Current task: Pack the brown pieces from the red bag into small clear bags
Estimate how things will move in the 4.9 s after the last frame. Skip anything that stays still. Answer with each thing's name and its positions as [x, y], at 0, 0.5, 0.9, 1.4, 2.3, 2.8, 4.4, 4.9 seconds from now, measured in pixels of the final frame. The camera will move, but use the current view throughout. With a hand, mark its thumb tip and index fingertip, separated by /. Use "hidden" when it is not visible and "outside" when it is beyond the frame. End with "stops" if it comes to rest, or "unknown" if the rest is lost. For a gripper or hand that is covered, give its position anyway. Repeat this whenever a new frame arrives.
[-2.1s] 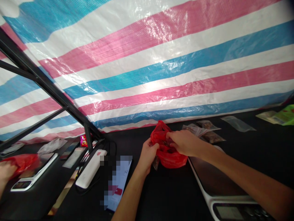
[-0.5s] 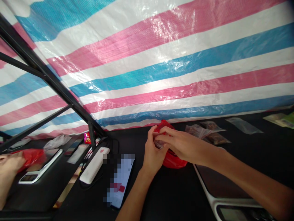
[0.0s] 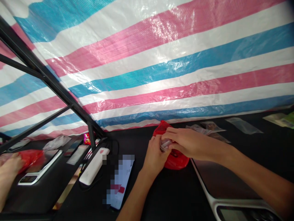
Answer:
red plastic bag: [174, 157] [174, 157] [171, 148] [172, 145] [174, 145] [173, 144] [176, 154] [176, 154]
small clear zip bag: [163, 147] [154, 143] [160, 152] [158, 149] [156, 149] [156, 151] [157, 143] [160, 145]
small clear scoop cup: [166, 144] [172, 148] [175, 150] [176, 147] [174, 150] [172, 146] [168, 135] [162, 136]
left hand: [170, 146]/[167, 142] [156, 141]/[154, 140] [168, 152]/[161, 148] [162, 153]/[162, 146] [165, 153]/[158, 142] [162, 151]/[155, 141] [164, 141]/[161, 139] [170, 142]/[166, 137]

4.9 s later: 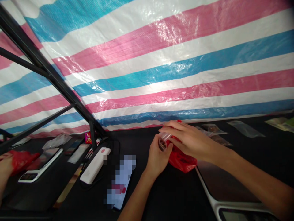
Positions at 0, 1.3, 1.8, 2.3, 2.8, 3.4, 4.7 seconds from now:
red plastic bag: [181, 157] [181, 157] [181, 157] [181, 157] [181, 157] [171, 146] [176, 139]
small clear zip bag: [162, 145] [150, 140] [160, 143] [152, 141] [158, 138] [222, 165] [223, 166]
small clear scoop cup: [165, 136] [174, 143] [163, 137] [170, 147] [175, 146] stops
left hand: [173, 142]/[168, 137] [158, 140]/[153, 135] [172, 143]/[163, 130] [159, 137]/[149, 128] [166, 139]/[160, 132] [163, 140]/[163, 135] [153, 137]/[157, 137]
right hand: [173, 136]/[160, 132] [178, 146]/[176, 144] [169, 139]/[159, 139] [168, 143]/[159, 134] [168, 136]/[166, 138] [209, 148]/[207, 154] [214, 144]/[213, 145]

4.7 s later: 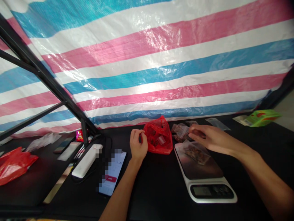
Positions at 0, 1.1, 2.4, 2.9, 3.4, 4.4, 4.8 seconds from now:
small clear zip bag: [196, 153] [173, 150] [170, 150] [169, 150] [170, 154] [181, 130] [181, 130]
left hand: [142, 133]/[145, 133] [168, 147]/[173, 140] [165, 144]/[171, 144] [166, 143]/[168, 144] [169, 146]/[168, 152] [151, 148]/[151, 132] [150, 143]/[144, 130]
right hand: [191, 136]/[190, 137] [174, 140]/[173, 139] [173, 141]/[172, 144] [171, 144]/[170, 145] [170, 147]/[170, 150] [193, 124]/[194, 126] [174, 140]/[172, 133]

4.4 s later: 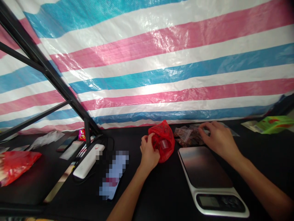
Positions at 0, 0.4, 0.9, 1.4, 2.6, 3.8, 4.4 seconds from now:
small clear zip bag: hidden hidden hidden hidden [215, 131] [149, 141] [154, 144]
left hand: [154, 150]/[154, 134] [153, 145]/[147, 132] [151, 141]/[154, 132] [154, 145]/[151, 127] [159, 148]/[166, 149] [153, 138]/[150, 135] [156, 151]/[155, 141]
right hand: [199, 128]/[200, 129] [179, 143]/[176, 136] [182, 147]/[176, 141] [183, 147]/[176, 141] [217, 130]/[218, 128] [175, 153]/[168, 142] [173, 146]/[167, 142]

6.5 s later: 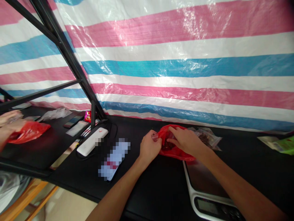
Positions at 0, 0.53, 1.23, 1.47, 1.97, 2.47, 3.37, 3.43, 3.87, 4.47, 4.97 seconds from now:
small clear zip bag: [155, 136] [152, 133] [155, 136] [153, 135] [151, 135] [155, 133] [158, 138] [158, 138] [147, 132] [154, 137] [158, 140]
small clear scoop cup: [170, 141] [172, 141] [173, 143] [172, 144] [171, 145] [173, 135] [161, 135] [163, 132] [167, 135] [175, 136] hidden
left hand: [159, 139]/[159, 137] [158, 134]/[158, 134] [161, 141]/[158, 137] [163, 139]/[159, 137] [162, 138]/[160, 135] [160, 135]/[158, 129] [164, 138]/[163, 134] [163, 137]/[162, 133] [152, 131]/[149, 129] [160, 133]/[154, 133] [163, 145]/[162, 140]
right hand: [169, 139]/[169, 130] [171, 138]/[172, 138] [177, 145]/[173, 144] [175, 145]/[169, 141] [171, 147]/[167, 142] [173, 138]/[166, 134] [170, 136]/[154, 131] [170, 133]/[157, 126] [168, 137]/[166, 135] [175, 133]/[177, 129] [185, 136]/[175, 134]

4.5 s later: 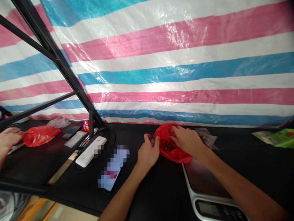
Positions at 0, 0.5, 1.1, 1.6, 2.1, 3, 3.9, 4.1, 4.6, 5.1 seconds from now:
red plastic bag: [170, 144] [170, 141] [169, 143] [170, 146] [173, 149] [169, 144] [168, 140] stops
small clear scoop cup: [173, 139] hidden hidden [169, 143] [170, 145] [170, 143] [169, 134] [163, 139] [159, 137] [170, 140]
left hand: [158, 137]/[152, 138] [162, 149]/[160, 144] [158, 143]/[154, 136] [161, 145]/[157, 137] [163, 149]/[161, 136] [162, 144]/[158, 137] [157, 141]/[154, 136] [161, 144]/[158, 138] [163, 143]/[159, 139] [160, 142]/[155, 141]
right hand: [173, 135]/[174, 132] [182, 138]/[173, 136] [172, 143]/[169, 138] [173, 143]/[167, 140] [171, 145]/[168, 142] [174, 145]/[168, 141] [171, 138]/[167, 134] [166, 143]/[160, 139] [165, 137]/[154, 133] [174, 143]/[168, 140]

